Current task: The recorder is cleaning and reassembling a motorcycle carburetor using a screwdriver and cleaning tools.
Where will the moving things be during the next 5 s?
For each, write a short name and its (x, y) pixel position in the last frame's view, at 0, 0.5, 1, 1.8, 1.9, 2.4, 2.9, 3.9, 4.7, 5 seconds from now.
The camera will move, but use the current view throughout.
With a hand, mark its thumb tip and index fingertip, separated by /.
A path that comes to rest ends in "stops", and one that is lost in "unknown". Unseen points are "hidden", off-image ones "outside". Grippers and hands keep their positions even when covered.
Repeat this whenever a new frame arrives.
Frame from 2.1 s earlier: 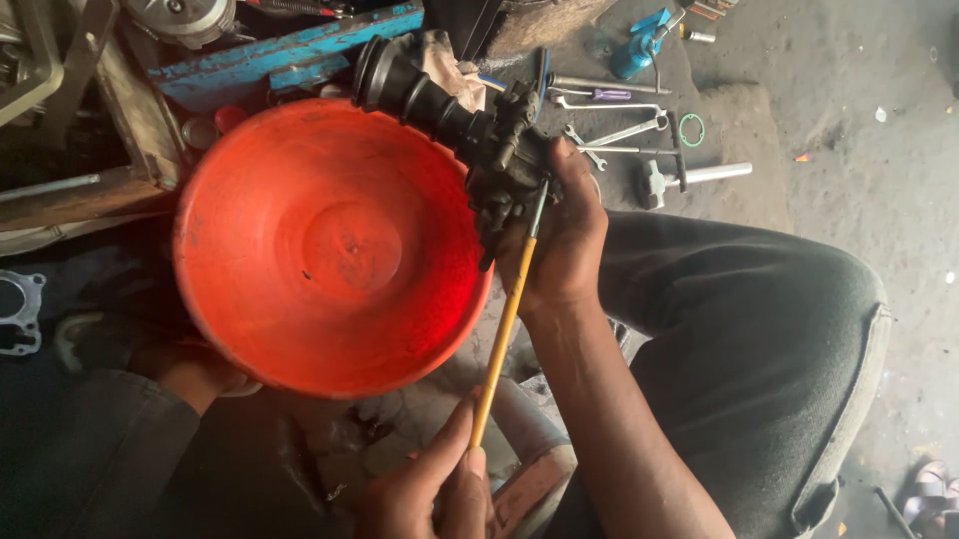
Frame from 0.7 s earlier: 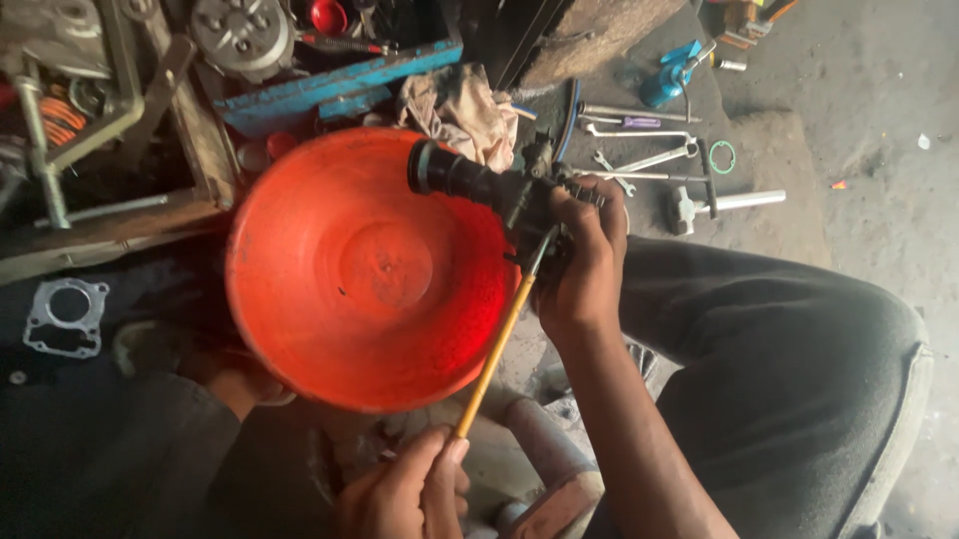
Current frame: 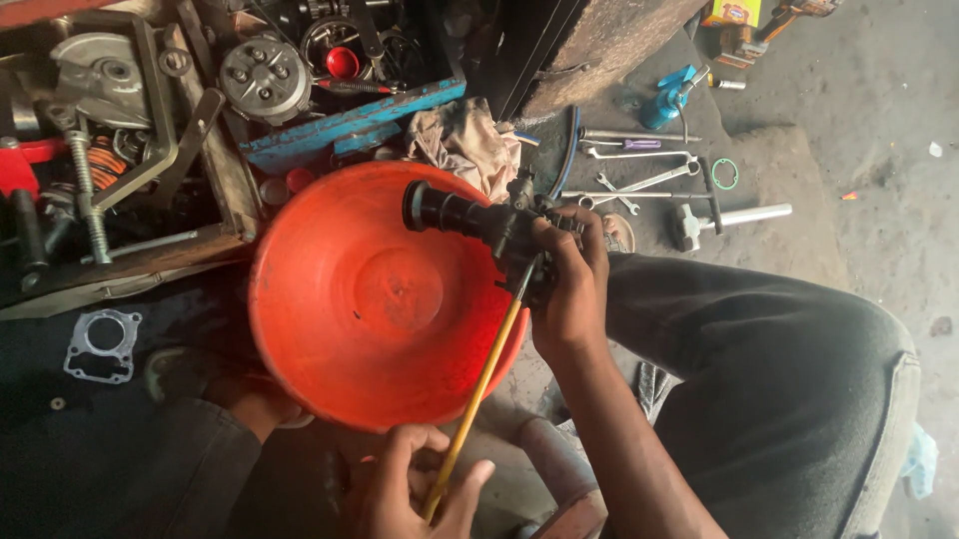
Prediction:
carburetor with black rubber intake boot: (506, 234) (503, 240) (512, 241) (519, 233) (514, 237) (498, 248) stops
long yellow screwdriver with green handle: (468, 422) (464, 418) (463, 412) (440, 404) (440, 408) (447, 405) (448, 410) (456, 400) (455, 393) (450, 404)
metal carburetor float bowl: (535, 274) (528, 280) (525, 282) (527, 274) (525, 279) (518, 287) (517, 292) (520, 280) stops
left hand: (468, 471)/(444, 449) (435, 455)/(439, 435) (450, 455)/(444, 439) (433, 441)/(408, 433) (428, 441)/(412, 427) (432, 448)/(418, 429) (436, 448)/(421, 432) (444, 437)/(434, 416) (447, 433)/(432, 405) (454, 440)/(431, 422)
right hand: (546, 228)/(555, 214) (538, 230)/(547, 216) (530, 231)/(547, 221) (531, 229)/(549, 216) (530, 234)/(546, 220) (525, 238)/(537, 225) (526, 240)/(535, 227) (528, 231)/(538, 218) (523, 232)/(534, 221) (519, 234)/(532, 222)

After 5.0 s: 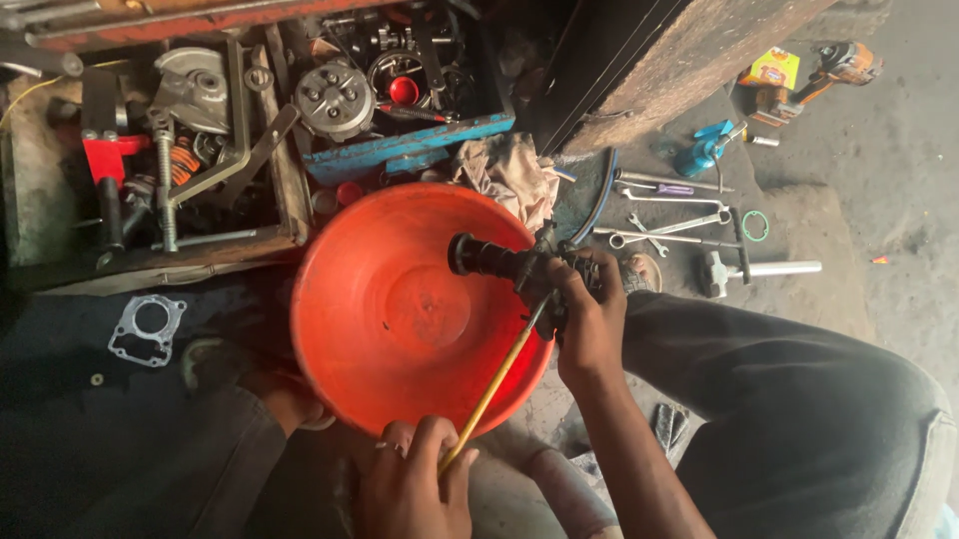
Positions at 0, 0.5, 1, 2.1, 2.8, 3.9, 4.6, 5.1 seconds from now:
carburetor with black rubber intake boot: (535, 274) (534, 275) (529, 278) (529, 289) (539, 281) (542, 283) (566, 252) (581, 247)
long yellow screwdriver with green handle: (474, 422) (486, 419) (503, 388) hidden (360, 456) (349, 454) (410, 444) (437, 305)
metal carburetor float bowl: (548, 313) (547, 313) (544, 316) (530, 309) (551, 300) (553, 300) (574, 287) (587, 287)
left hand: (475, 459)/(453, 438) (489, 454)/(462, 431) (508, 393)/(496, 345) (428, 328)/(431, 290) (390, 389)/(390, 333) (380, 373)/(384, 335) (378, 441)/(373, 405) (457, 400)/(441, 366)
right hand: (558, 266)/(570, 256) (556, 268)/(566, 258) (553, 273)/(560, 266) (556, 270)/(556, 271) (591, 268)/(552, 267) (596, 269)/(556, 263) (630, 272)/(574, 266) (660, 262)/(586, 265)

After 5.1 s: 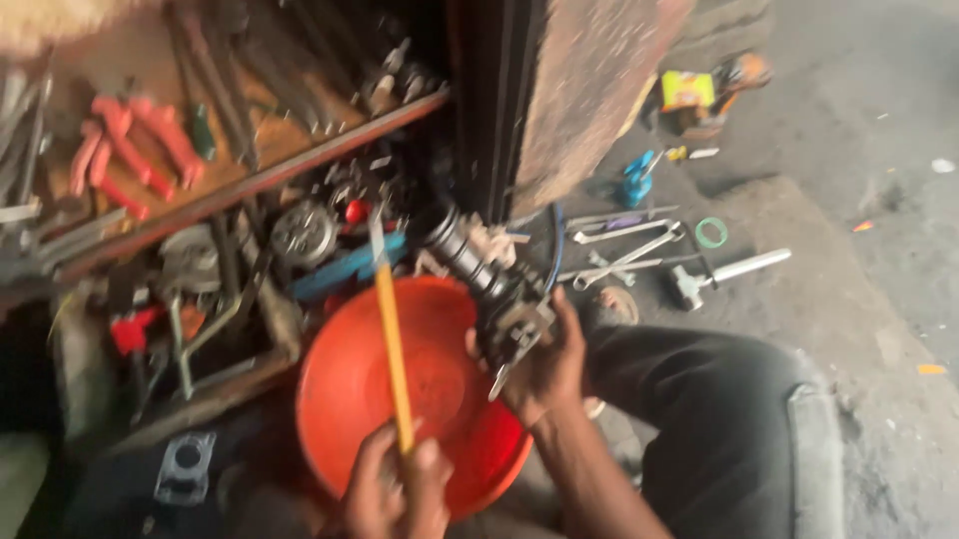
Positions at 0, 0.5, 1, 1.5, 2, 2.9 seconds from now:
carburetor with black rubber intake boot: (498, 296) (431, 296) (485, 308) (493, 297) (496, 285) (449, 389)
long yellow screwdriver with green handle: (397, 374) (443, 318) (327, 367) (431, 392) (366, 365) (324, 392)
metal carburetor float bowl: (521, 326) (457, 337) (380, 363) (435, 384) (476, 400) (476, 400)
left hand: (428, 452)/(414, 426) (469, 361)/(419, 312) (393, 375)/(372, 375) (470, 403)/(445, 413) (388, 386)/(394, 389) (348, 384)/(384, 378)
right hand: (562, 292)/(508, 309) (495, 314)/(467, 307) (541, 313)/(497, 307) (547, 302)/(498, 298) (556, 294)/(501, 285) (510, 377)/(411, 400)

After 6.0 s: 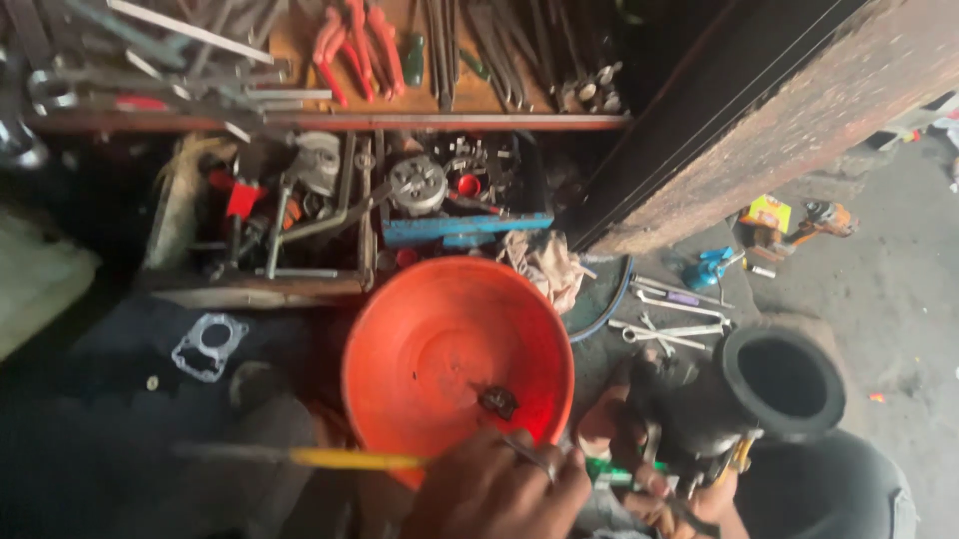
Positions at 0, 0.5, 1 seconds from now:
carburetor with black rubber intake boot: (727, 412) (699, 412) (662, 413)
long yellow screwdriver with green handle: (405, 463) (508, 376) (442, 386)
left hand: (559, 479)/(560, 460) (280, 289)/(290, 257) (228, 290)/(258, 304)

